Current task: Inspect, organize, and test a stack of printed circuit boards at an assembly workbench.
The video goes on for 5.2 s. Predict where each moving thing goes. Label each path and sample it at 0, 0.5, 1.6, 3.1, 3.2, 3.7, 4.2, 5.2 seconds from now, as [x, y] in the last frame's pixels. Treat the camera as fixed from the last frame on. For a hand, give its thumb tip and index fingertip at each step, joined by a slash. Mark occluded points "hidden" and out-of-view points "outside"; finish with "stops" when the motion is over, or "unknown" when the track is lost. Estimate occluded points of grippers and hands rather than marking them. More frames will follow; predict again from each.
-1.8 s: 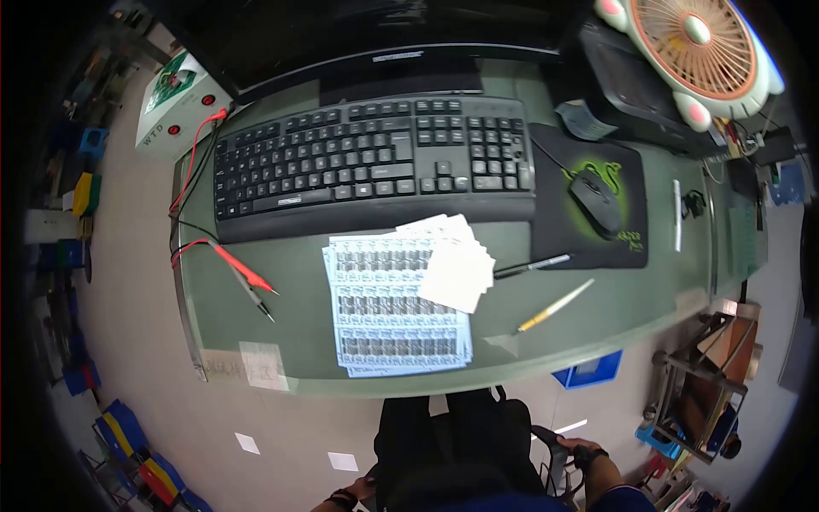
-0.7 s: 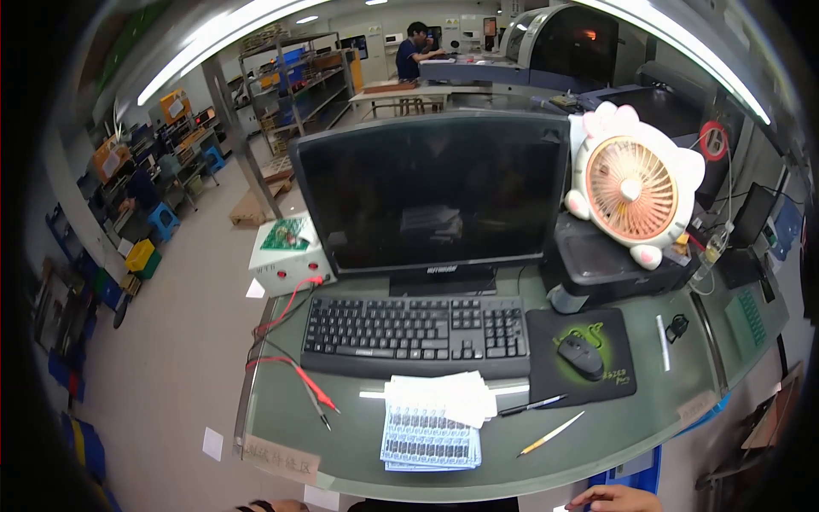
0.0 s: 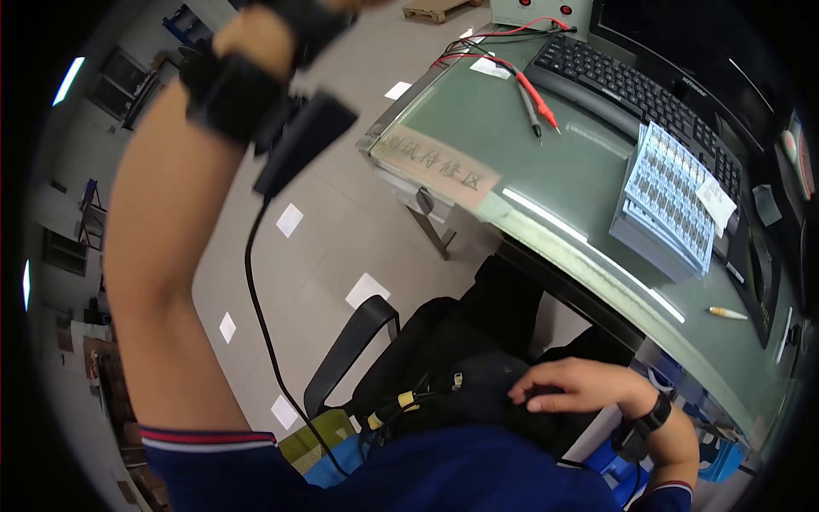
left hand: outside outside [283, 370]/[291, 374] [412, 394]/[418, 389] [412, 391]/[417, 385] [412, 383]/[413, 378] [428, 412]/[439, 384] [395, 405]/[393, 385]
right hand: [529, 411]/[512, 396] [415, 408]/[402, 391] [436, 396]/[421, 374] [501, 401]/[494, 377] [484, 398]/[476, 375] [456, 413]/[442, 379] [534, 466]/[549, 458] [541, 469]/[551, 466]

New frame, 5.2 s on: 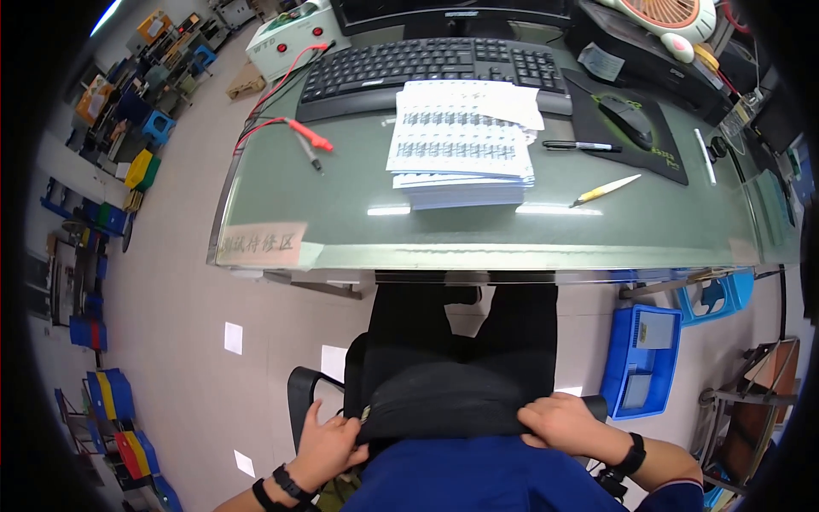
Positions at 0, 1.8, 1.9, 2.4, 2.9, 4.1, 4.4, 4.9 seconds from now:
left hand: [366, 448]/[354, 433] [480, 386]/[476, 367] [464, 389]/[460, 369] [420, 377]/[418, 369] [424, 395]/[425, 355] [424, 408]/[428, 360] [429, 402]/[436, 367] [433, 384]/[432, 370]
right hand: [524, 433]/[532, 425] [509, 389]/[512, 381] [512, 390]/[516, 382] [480, 428]/[473, 420] [481, 396]/[472, 388] [443, 377]/[452, 371] [450, 377]/[444, 364] [477, 433]/[483, 427]

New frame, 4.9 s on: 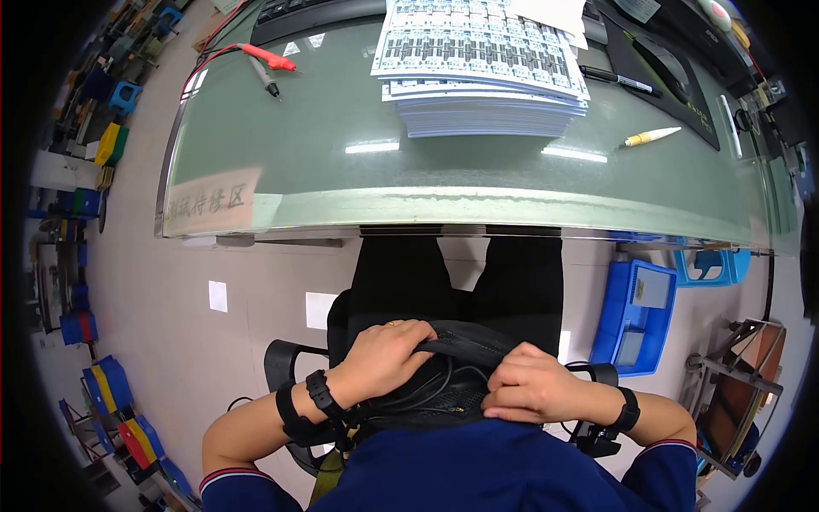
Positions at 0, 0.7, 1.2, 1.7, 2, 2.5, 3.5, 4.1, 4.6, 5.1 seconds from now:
left hand: [431, 356]/[429, 339] [416, 354]/[416, 344] [433, 358]/[420, 350] [421, 364]/[414, 359] [400, 437]/[404, 427] [415, 448]/[424, 428] [447, 387]/[447, 369] [404, 369]/[386, 369] [371, 395]/[367, 401] [371, 365]/[367, 374]
right hand: [487, 418]/[493, 409] [475, 414]/[469, 407] [479, 367]/[485, 356] [472, 361]/[485, 354] [479, 354]/[486, 346] [491, 358]/[488, 349] [540, 366]/[532, 358] [409, 359]/[411, 351] [486, 380]/[496, 359] [543, 362]/[551, 352]

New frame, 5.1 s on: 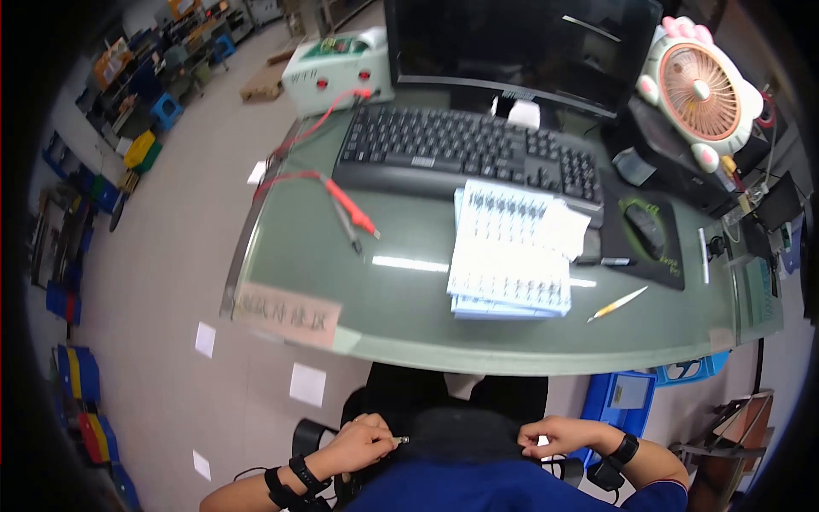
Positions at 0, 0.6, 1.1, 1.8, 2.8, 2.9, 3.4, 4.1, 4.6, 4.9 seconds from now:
yellow tape roll: [728, 165] [728, 165] [728, 165] [728, 165] [728, 165] [728, 165] [716, 160] [733, 188] [677, 265] [679, 263]
small metal tin with brown paper: hidden [728, 173] [728, 173] [728, 173] [728, 173] [728, 173] [710, 167] [726, 198] [665, 282] [666, 283]
left hand: [389, 448]/[383, 454] [383, 431]/[383, 435] [469, 151]/[478, 155] [457, 194]/[469, 201] [456, 203]/[468, 200] [455, 203]/[466, 200] [447, 183]/[459, 191] [421, 170]/[435, 177] [421, 164]/[430, 176] [421, 166]/[428, 176]
right hand: [522, 453]/[528, 447] [533, 432]/[515, 421] [666, 145]/[649, 131] [564, 122]/[538, 111] [605, 115]/[590, 107] [681, 156]/[679, 142] [714, 182]/[718, 176] [727, 216]/[730, 209] [671, 311]/[673, 302] [674, 293]/[679, 282]

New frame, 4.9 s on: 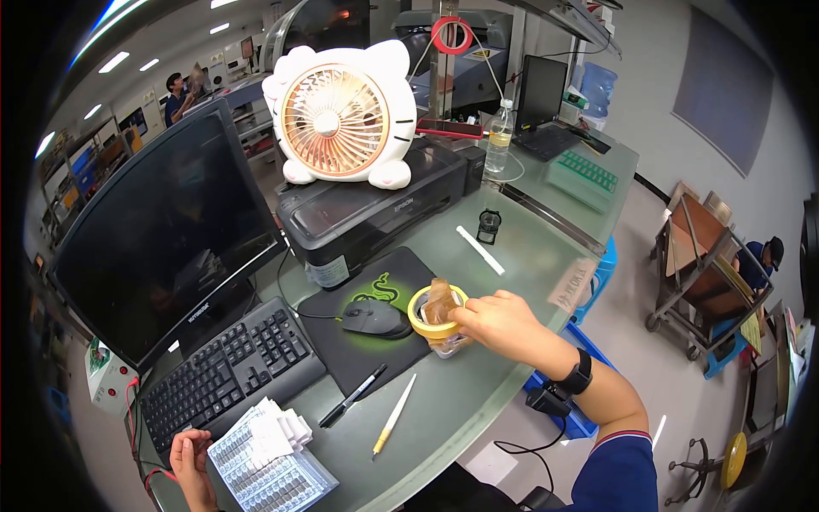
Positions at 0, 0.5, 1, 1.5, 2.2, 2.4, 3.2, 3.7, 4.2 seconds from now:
yellow tape roll: [438, 311] [473, 265] [486, 279] stops
small white eraser lump: hidden hidden hidden [449, 331] [370, 409] [363, 421] stops
right hand: [464, 331]/[460, 318] [485, 286]/[486, 276] [459, 340]/[456, 331] [453, 334]/[457, 323] [380, 404]/[378, 390] [442, 336]/[442, 328] [459, 326]/[465, 304] [458, 326]/[464, 310] [466, 326]/[470, 320]

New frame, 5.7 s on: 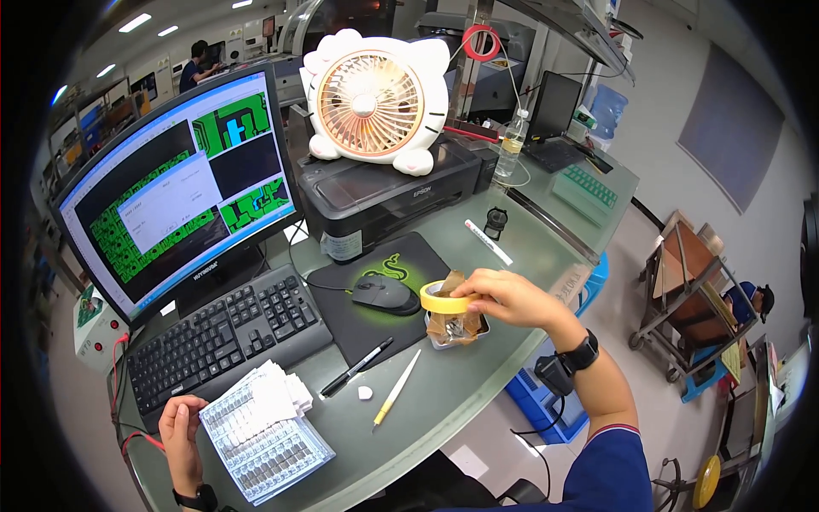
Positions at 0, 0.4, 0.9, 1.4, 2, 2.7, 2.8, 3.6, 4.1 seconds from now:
yellow tape roll: [447, 297] [458, 323] [460, 331] [484, 188] [467, 168] [448, 147] stops
small metal tin with brown paper: [456, 324] [454, 334] [458, 343] [483, 198] [467, 179] [449, 159] stops
yellow and white craft knife: [397, 388] [397, 388] [397, 388] [397, 388] [397, 388] [397, 388] [397, 388] [398, 384] [342, 348]
red and black test probes: hidden hidden hidden hidden [158, 448] [177, 454] [178, 453] [135, 452] [107, 469]
left hand: [182, 403]/[196, 406] [183, 403]/[196, 405] [183, 401]/[197, 404] [183, 401]/[195, 403] [184, 403]/[198, 403] [172, 447]/[161, 457] [176, 449]/[165, 459] [138, 445]/[136, 442] [86, 436]/[90, 437]
right hand: [470, 310]/[457, 297] [479, 349]/[469, 336] [483, 345]/[487, 344] [496, 212]/[502, 202] [453, 168]/[456, 139] [484, 186]/[487, 156] [482, 195]/[483, 163] [410, 372]/[405, 371] [358, 339]/[357, 333]

